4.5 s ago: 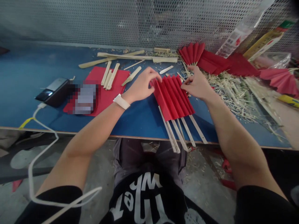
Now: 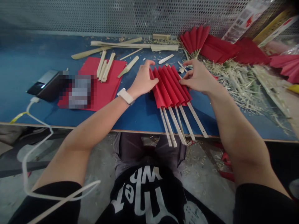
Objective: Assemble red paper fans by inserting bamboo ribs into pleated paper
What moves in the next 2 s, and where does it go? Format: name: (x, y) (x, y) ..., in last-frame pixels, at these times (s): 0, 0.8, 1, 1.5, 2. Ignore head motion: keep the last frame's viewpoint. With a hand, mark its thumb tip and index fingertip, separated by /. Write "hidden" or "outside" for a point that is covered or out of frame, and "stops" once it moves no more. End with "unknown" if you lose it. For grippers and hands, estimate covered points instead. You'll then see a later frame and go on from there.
right hand: (177, 85)/(180, 66) (181, 76)/(185, 60) (179, 77)/(183, 61) (176, 81)/(180, 64) (173, 81)/(178, 64)

